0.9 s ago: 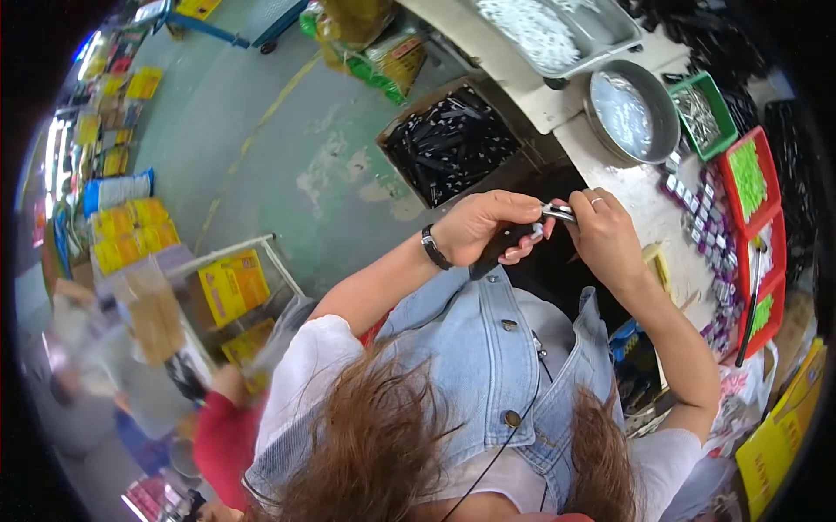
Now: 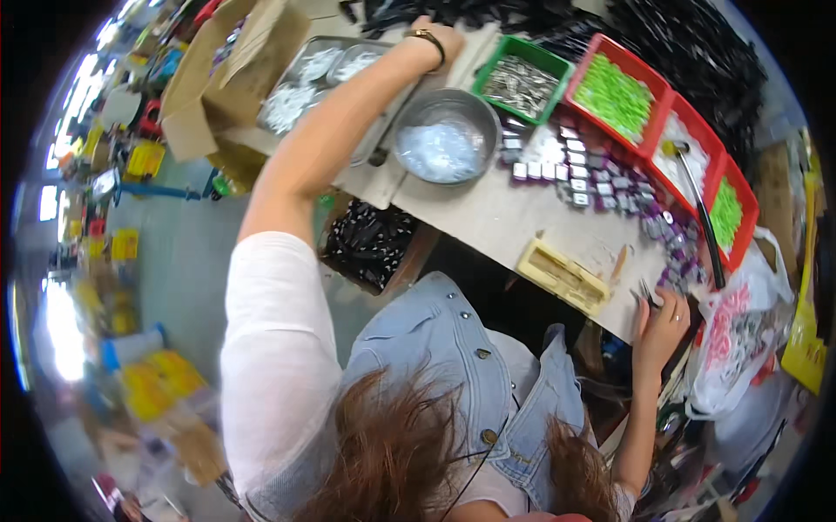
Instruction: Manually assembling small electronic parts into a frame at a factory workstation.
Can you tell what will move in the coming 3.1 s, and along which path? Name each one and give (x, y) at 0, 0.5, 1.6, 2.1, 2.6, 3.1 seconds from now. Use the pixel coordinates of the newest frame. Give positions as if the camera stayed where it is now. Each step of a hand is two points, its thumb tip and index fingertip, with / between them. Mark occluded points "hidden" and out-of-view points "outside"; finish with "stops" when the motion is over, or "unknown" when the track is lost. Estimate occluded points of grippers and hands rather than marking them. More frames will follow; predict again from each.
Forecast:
small purple and silver component: hidden hidden (611, 241) (556, 243) (547, 260) (539, 260)
red plastic stool: hidden hidden (371, 416) (346, 401) hidden hidden
left hand: (441, 56)/(445, 49) (501, 85)/(504, 66) (360, 388)/(359, 391) (352, 259)/(349, 262) (504, 103)/(503, 97) (538, 98)/(539, 94)
right hand: (647, 300)/(663, 290) (621, 223)/(620, 208) (609, 256)/(610, 231) (559, 250)/(558, 231) (553, 271)/(554, 252) (544, 271)/(548, 255)

